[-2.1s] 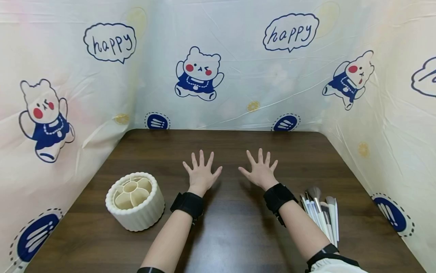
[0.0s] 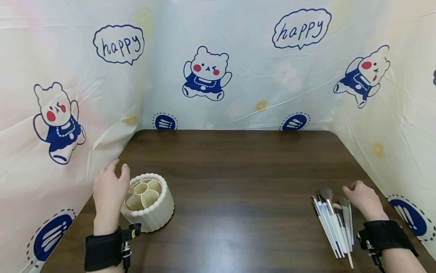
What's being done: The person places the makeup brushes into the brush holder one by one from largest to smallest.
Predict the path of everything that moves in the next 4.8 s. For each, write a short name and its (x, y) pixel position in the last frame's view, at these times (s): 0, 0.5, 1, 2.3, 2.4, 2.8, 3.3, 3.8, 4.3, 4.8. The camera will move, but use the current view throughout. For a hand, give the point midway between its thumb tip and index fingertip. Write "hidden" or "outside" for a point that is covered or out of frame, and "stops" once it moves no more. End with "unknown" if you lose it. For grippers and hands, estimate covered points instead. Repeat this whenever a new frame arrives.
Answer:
cream ribbed brush holder: (149, 202) (149, 202) (149, 202) (158, 200) (160, 200) (168, 198) (183, 193) (203, 189) (219, 188) (233, 188)
large fluffy powder brush: (332, 211) (332, 211) (332, 211) (338, 210) (338, 210) (342, 201) (335, 177) (315, 154) (289, 141) (258, 141)
left hand: (113, 162) (117, 174) (119, 181) (130, 180) (132, 179) (140, 177) (154, 173) (177, 170) (194, 169) (208, 168)
right hand: (344, 190) (326, 203) (327, 207) (336, 201) (337, 200) (339, 190) (326, 167) (307, 145) (280, 132) (250, 133)

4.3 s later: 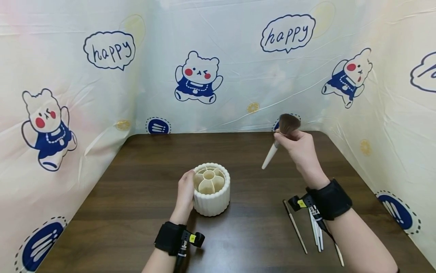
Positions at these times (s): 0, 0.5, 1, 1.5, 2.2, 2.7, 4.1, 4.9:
cream ribbed brush holder: (211, 190) (225, 189) (234, 191) stops
large fluffy powder brush: (278, 141) (248, 142) (235, 159) (233, 167) (231, 171) stops
left hand: (187, 171) (200, 170) (210, 171) stops
right hand: (268, 133) (240, 134) (225, 154) (221, 170) (221, 178) (221, 179) (304, 174) (324, 209)

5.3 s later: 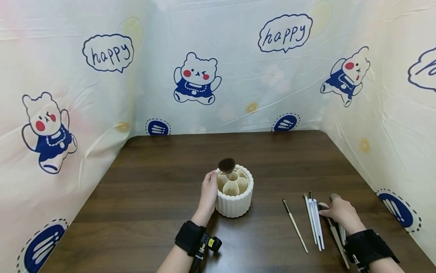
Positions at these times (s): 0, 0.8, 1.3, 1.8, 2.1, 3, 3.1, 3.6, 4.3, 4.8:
angled brush with beige handle: (334, 233) (335, 233) (332, 218) (323, 175) (299, 152) (249, 167) stops
right hand: (320, 210) (323, 208) (326, 203) (320, 161) (298, 138) (243, 161) (240, 164) (236, 169) (237, 172) (239, 172)

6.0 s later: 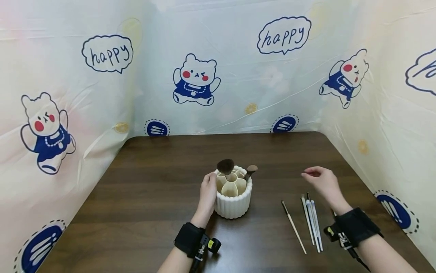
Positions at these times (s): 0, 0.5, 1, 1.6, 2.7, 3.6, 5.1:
flat grey brush with white handle: (338, 220) (338, 220) (338, 218) (333, 220) (299, 163) (252, 183) (243, 188)
right hand: (298, 174) (328, 201) (330, 208) (323, 208) (294, 152) (243, 177) (235, 191)

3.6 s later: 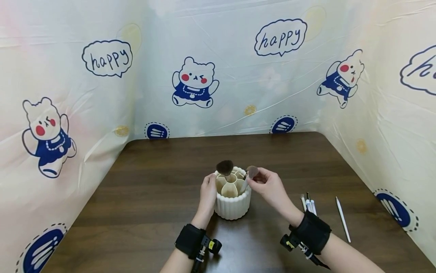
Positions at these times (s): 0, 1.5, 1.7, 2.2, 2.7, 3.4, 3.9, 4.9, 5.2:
flat grey brush with white handle: (247, 180) (241, 187) (240, 187) (243, 164) stops
right hand: (241, 178) (234, 192) (234, 191) (246, 193) (241, 199) (238, 199) (240, 195) (240, 192) (241, 190)

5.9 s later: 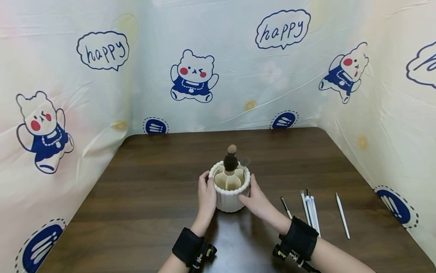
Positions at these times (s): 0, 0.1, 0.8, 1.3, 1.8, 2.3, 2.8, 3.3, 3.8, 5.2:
slim white eyeshadow brush: (307, 212) (307, 212) (307, 212) (307, 212) (307, 212) (306, 216) (304, 211) (276, 167) (248, 163) (245, 177)
right hand: (240, 185) (241, 187) (240, 187) (265, 183) (297, 195) (297, 196) (296, 192) (279, 149) (254, 150) (242, 171)

